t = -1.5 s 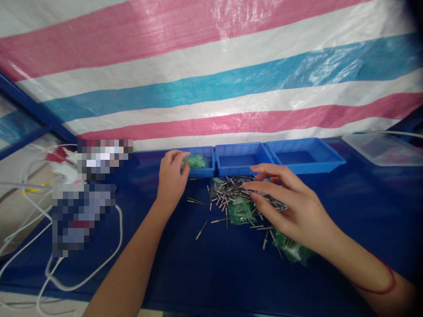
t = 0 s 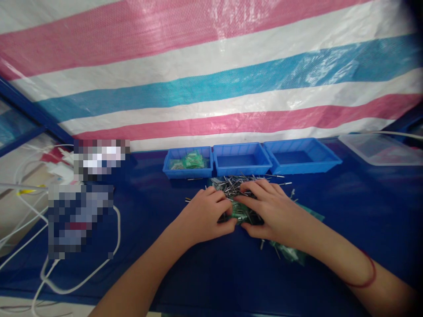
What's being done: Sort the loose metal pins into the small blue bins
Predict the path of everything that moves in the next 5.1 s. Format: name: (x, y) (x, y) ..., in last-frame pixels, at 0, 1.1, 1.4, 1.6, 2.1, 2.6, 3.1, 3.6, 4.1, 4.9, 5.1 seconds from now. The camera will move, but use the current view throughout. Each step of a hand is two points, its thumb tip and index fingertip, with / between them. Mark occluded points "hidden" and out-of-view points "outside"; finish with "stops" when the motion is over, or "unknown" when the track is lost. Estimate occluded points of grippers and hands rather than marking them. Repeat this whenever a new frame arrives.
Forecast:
small green plastic bag of pins: (241, 210) (235, 198) (236, 194) (238, 193) (236, 190) (238, 190) (237, 190) (182, 162) hidden hidden hidden
small green plastic bag of pins: (239, 216) (239, 216) (239, 216) (239, 216) (239, 216) (239, 216) (239, 216) (239, 216) (237, 216) (240, 206) (243, 201)
left hand: (236, 222)/(229, 218) (241, 206)/(237, 196) (240, 200)/(235, 204) (238, 198)/(233, 205) (236, 188)/(238, 207) (229, 194)/(239, 189) (239, 202)/(234, 177) (182, 162)/(180, 157) (199, 174)/(198, 162) (226, 194)/(226, 175) (251, 223)/(251, 194)
right hand: (246, 219)/(235, 202) (248, 197)/(237, 196) (244, 202)/(235, 196) (243, 202)/(235, 195) (251, 204)/(237, 200) (257, 181)/(240, 185) (249, 194)/(247, 188) (243, 205)/(236, 204) (234, 224)/(225, 208) (245, 208)/(244, 214) (254, 203)/(252, 211)

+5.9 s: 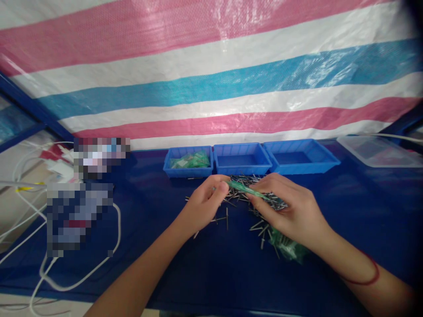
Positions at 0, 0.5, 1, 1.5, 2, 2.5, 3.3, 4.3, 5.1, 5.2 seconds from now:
small green plastic bag of pins: (242, 188) (230, 187) (239, 190) (223, 169) (185, 161) (189, 160) stops
small green plastic bag of pins: (283, 241) (283, 241) (283, 241) (283, 241) (283, 241) (283, 241) (283, 241) (273, 214) (234, 190) (237, 194)
left hand: (228, 181)/(231, 182) (229, 186)/(220, 167) (233, 195)/(244, 194) (216, 178)/(217, 173) (186, 163)/(185, 161) (225, 191)/(229, 188) (257, 233)/(259, 221) (287, 239)/(281, 205) (236, 195)/(238, 189) (238, 197)/(240, 193)
right hand: (252, 199)/(250, 198) (250, 197)/(250, 191) (249, 187)/(253, 188) (251, 194)/(252, 181) (239, 205)/(238, 201) (246, 205)/(241, 199) (284, 204)/(283, 200) (273, 190)/(266, 185) (252, 181)/(250, 204) (254, 178)/(245, 204)

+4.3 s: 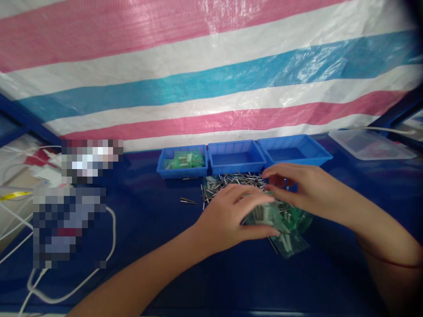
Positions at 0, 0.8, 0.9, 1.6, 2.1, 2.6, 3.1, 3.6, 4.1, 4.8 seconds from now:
small green plastic bag of pins: (268, 216) (226, 192) (230, 196) (241, 189) (211, 174) (179, 161) stops
left hand: (283, 239)/(276, 204) (230, 196)/(232, 189) (233, 198)/(235, 193) (213, 176)/(227, 186) (209, 177)/(210, 179) (173, 160)/(170, 152) (187, 167)/(187, 156) (192, 169)/(189, 157) (266, 255)/(269, 224) (263, 252)/(263, 237)
right hand: (267, 189)/(261, 183) (246, 181)/(245, 203) (248, 177)/(240, 204) (255, 195)/(250, 186) (252, 194)/(243, 181) (283, 195)/(282, 192) (279, 188)/(280, 187) (271, 192)/(272, 187) (265, 201)/(266, 197) (281, 188)/(274, 187)

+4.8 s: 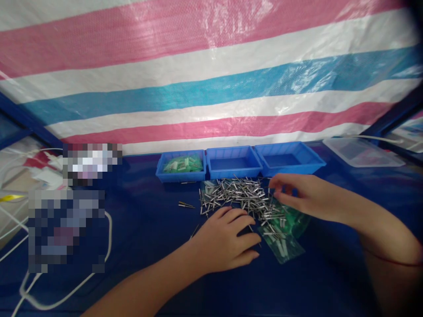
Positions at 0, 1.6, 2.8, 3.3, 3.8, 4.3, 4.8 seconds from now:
translucent green bag of pins: (283, 243) (234, 203) (225, 211) stops
bright green plastic bag of pins: (293, 219) (280, 183) (231, 191) (236, 191) (235, 197) (227, 189) (239, 196)
bright green plastic bag of pins: (299, 225) (288, 189) (238, 204) stops
left hand: (259, 256)/(259, 241) (228, 198)/(232, 194) (231, 197)/(231, 186) (235, 198)/(233, 199) (229, 186)/(231, 210) (224, 187)/(223, 185) (234, 211)/(249, 203)
right hand: (277, 194)/(270, 192) (289, 174)/(288, 171) (244, 194)/(243, 188) (243, 202)/(241, 198) (255, 206)/(244, 199) (261, 196)/(256, 182) (248, 193)/(246, 178)

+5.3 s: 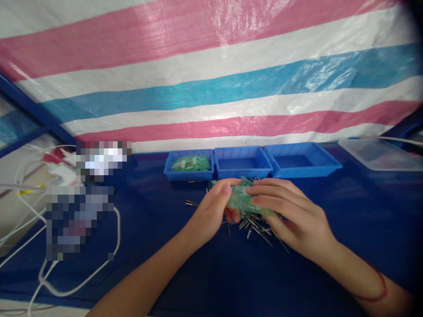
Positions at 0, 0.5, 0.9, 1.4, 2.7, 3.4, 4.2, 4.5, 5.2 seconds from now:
translucent green bag of pins: (235, 210) (235, 210) (235, 210) (235, 210) (235, 210) (235, 210) (234, 212) (234, 208) (248, 196)
bright green plastic bag of pins: (246, 199) (190, 158) (197, 162) (189, 162) (189, 162) hidden hidden hidden hidden
bright green plastic bag of pins: (248, 204) (248, 204) (247, 195) (248, 193) (261, 186) (195, 163) (194, 162) (189, 163) (189, 163)
left hand: (233, 184)/(243, 186) (189, 163)/(186, 149) (209, 176)/(203, 164) (224, 189)/(221, 173) (226, 189)/(232, 184) (196, 166)/(183, 154) (186, 164)/(184, 157) (197, 168)/(190, 154) (250, 215)/(244, 197)
right hand: (259, 211)/(250, 205) (264, 200)/(258, 190) (253, 198)/(248, 185) (255, 193)/(250, 182) (265, 189)/(266, 190) (246, 208)/(239, 189) (238, 223)/(229, 203) (238, 218)/(229, 198) (247, 204)/(249, 192)

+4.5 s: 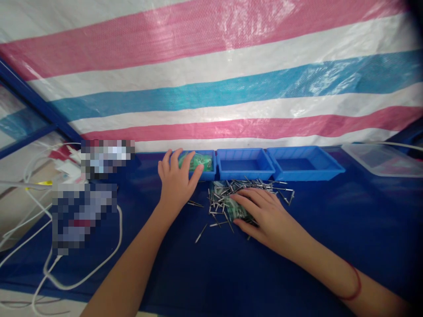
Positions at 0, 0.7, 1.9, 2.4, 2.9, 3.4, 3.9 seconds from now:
translucent green bag of pins: (236, 209) (251, 197) (251, 202) (257, 202) (224, 182) (188, 162) (195, 162)
left hand: (200, 168)/(194, 154) (252, 216)/(247, 198) (245, 207)/(250, 204) (234, 190)/(243, 214) (220, 176)/(216, 170) (186, 162)/(182, 156) (190, 164)/(186, 157)
right hand: (239, 218)/(231, 199) (249, 204)/(251, 194) (249, 198)/(252, 213) (259, 206)/(252, 198) (249, 212)/(243, 194) (246, 215)/(237, 198) (244, 216)/(234, 203)

